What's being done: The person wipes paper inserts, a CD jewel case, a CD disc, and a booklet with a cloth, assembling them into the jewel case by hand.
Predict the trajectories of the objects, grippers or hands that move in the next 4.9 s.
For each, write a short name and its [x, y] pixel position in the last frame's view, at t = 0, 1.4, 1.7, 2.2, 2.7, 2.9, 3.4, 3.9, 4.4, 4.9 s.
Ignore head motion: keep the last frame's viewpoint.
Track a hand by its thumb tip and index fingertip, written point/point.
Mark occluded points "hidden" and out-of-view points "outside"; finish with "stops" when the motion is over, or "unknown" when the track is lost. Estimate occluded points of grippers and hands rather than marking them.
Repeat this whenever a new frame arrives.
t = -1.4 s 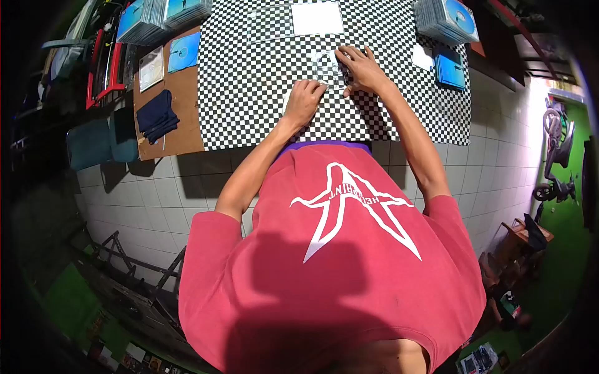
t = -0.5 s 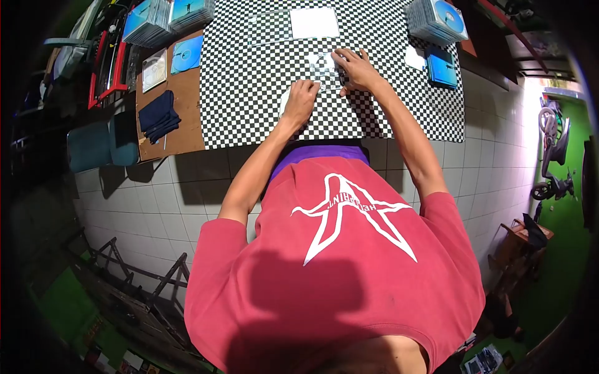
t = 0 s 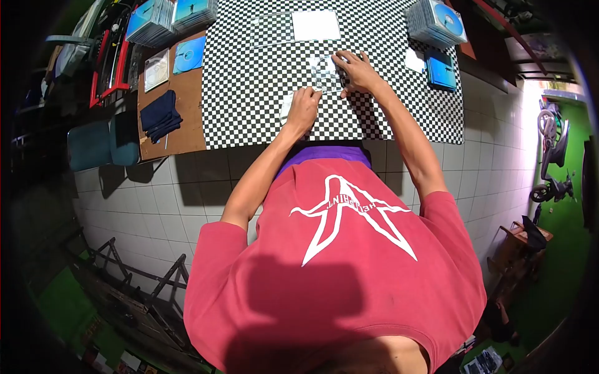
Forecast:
clear CD jewel case with white insert: [296, 27] [296, 27] [296, 27] [296, 27] [296, 27] [295, 26] [294, 55] stops
clear plastic CD tray: [328, 75] [345, 73] [353, 68] [342, 59] [315, 35] [329, 39] [313, 52] [315, 57] stops
white wiping cloth: [289, 105] [392, 92] [400, 98] stops
left hand: [314, 100]/[321, 92] [347, 98]/[347, 50] [352, 90]/[350, 44] [348, 79]/[318, 33] [299, 52]/[291, 7] [292, 47]/[292, 5] [292, 79]/[292, 31] [298, 85]/[294, 35] stops
right hand: [347, 96]/[331, 55] [388, 105]/[387, 85] [373, 89]/[385, 70] [348, 89]/[340, 36] [327, 59]/[332, 17] [334, 60]/[339, 20] [328, 76]/[314, 33] [329, 81]/[314, 40] stops

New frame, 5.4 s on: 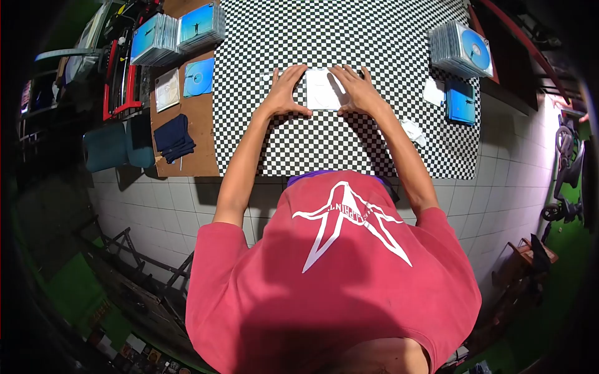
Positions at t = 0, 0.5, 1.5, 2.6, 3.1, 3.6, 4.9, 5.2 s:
right hand: [342, 116]/[332, 68] [351, 113]/[336, 71] [344, 111]/[345, 84] [345, 113]/[345, 78] [345, 113]/[346, 81] [344, 113]/[345, 82] [345, 112]/[349, 80] [349, 111]/[350, 81]

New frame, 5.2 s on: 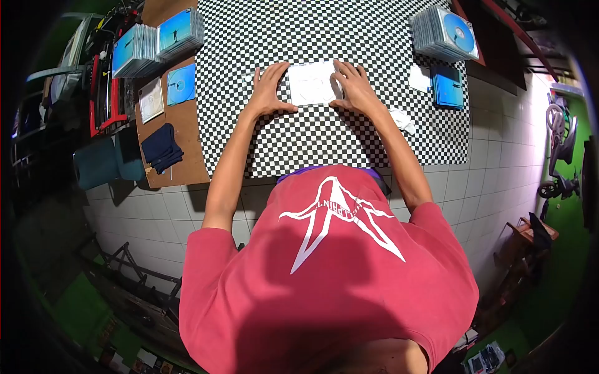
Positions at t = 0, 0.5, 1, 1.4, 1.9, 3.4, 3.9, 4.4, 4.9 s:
clear CD jewel case with white insert: [290, 86] [290, 87] [291, 88] [291, 88] [291, 87] [288, 87] [295, 91] [306, 99] [313, 97]
clear plastic CD tray: [314, 83] [312, 84] [313, 84] [313, 84] [313, 84] [314, 79] [327, 87] [336, 96] [332, 90]
right hand: [334, 105]/[334, 74] [334, 108]/[333, 77] [334, 107]/[333, 78] [340, 106]/[334, 76] [336, 100]/[332, 64] [346, 87]/[350, 92] [357, 60]/[352, 69] [359, 65]/[350, 81] [365, 72]/[369, 62]

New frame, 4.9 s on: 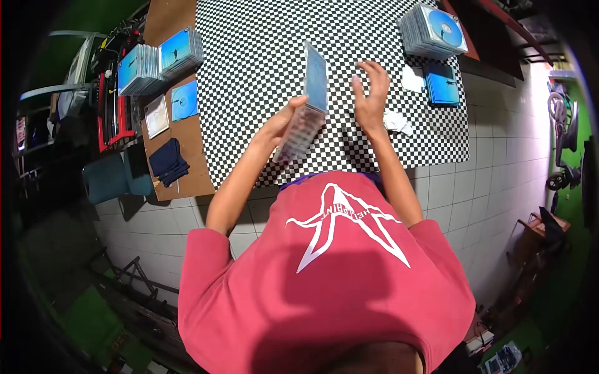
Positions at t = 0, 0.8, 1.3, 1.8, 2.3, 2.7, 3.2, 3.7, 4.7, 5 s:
clear CD jewel case with white insert: [308, 106] [298, 97] stops
clear plastic CD tray: [326, 98] [320, 92] [319, 92] [318, 91] [319, 89] [318, 92] [313, 93] stops
white wiping cloth: [398, 122] [386, 121] [345, 81] [338, 71] [314, 102] [385, 100] [392, 102] stops
blue printed CD: [184, 100] [184, 100] [184, 100] [184, 100] [184, 100] [184, 100] [184, 100] [184, 100] [170, 100] [203, 62]
left hand: [309, 95]/[321, 102] [308, 123]/[291, 74] [309, 123]/[286, 80] [308, 121]/[285, 79] [304, 122]/[286, 80] [309, 123]/[285, 79] [234, 129]/[213, 121] [228, 141]/[209, 129] [229, 136]/[213, 129] [224, 133]/[207, 124]
right hand: [352, 76]/[356, 66] [383, 127]/[388, 114] [341, 84]/[341, 77] [336, 72]/[332, 66] [311, 114]/[307, 110] [384, 104]/[380, 96] [330, 100]/[330, 84] [206, 114]/[196, 99] [171, 116]/[164, 90] [214, 41]/[180, 60]

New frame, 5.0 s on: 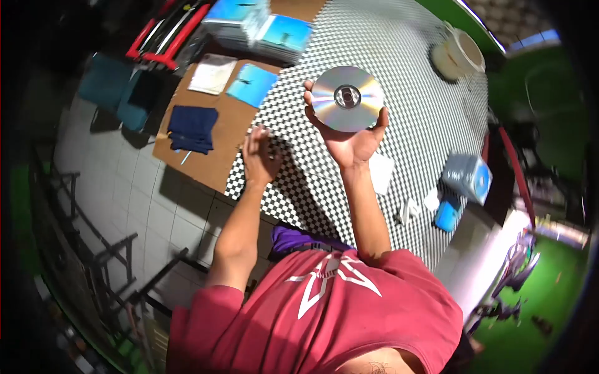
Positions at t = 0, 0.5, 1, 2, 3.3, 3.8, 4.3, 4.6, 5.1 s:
blue printed CD: [347, 97] [420, 175] [392, 181] [371, 170] [368, 170] [367, 170] [367, 169] [371, 170] [372, 170]
left hand: [275, 148]/[268, 129] [281, 143]/[273, 129] [323, 157]/[318, 147] [312, 161]/[300, 144] [316, 168]/[310, 149] stops
right hand: [392, 108]/[334, 75] [454, 188]/[416, 155] [384, 201]/[405, 168] [371, 195]/[383, 154] [372, 192]/[376, 152] [368, 188]/[377, 159] [370, 178]/[373, 162] [380, 177]/[391, 162] [400, 215]/[405, 203]

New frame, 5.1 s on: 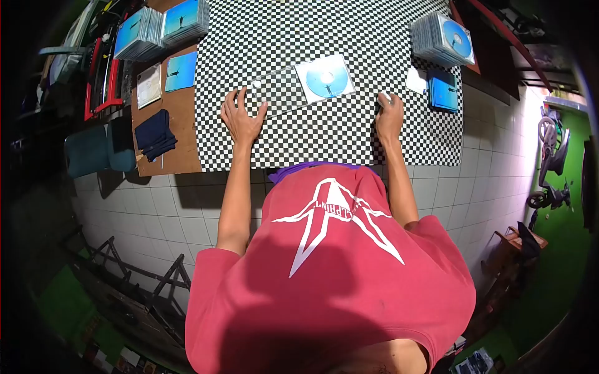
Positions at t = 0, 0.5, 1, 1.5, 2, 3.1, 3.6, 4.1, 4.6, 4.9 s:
clear CD jewel case with white insert: [301, 84] [301, 84] [300, 84] [301, 84] [300, 84] [301, 83] [305, 83] [340, 70] stops
clear plastic CD tray: [325, 79] [322, 79] [320, 79] [322, 78] [322, 79] [322, 78] [327, 75] [362, 66] stops
white wiping cloth: [386, 97] [330, 58] [327, 61] [335, 69] [334, 84] [341, 82] [336, 103] [359, 110] [345, 117] [326, 119]
blue printed CD: [327, 78] [325, 78] [324, 79] [325, 79] [326, 77] [326, 76] [330, 75] [364, 65] stops
right hand: [383, 110]/[381, 94] [331, 60]/[328, 54] [329, 74]/[319, 62] [347, 86]/[332, 71] [343, 99]/[328, 84] [347, 95]/[333, 81] [338, 111]/[325, 98] [364, 95]/[360, 92] [343, 96]/[339, 95] [324, 98]/[323, 95]

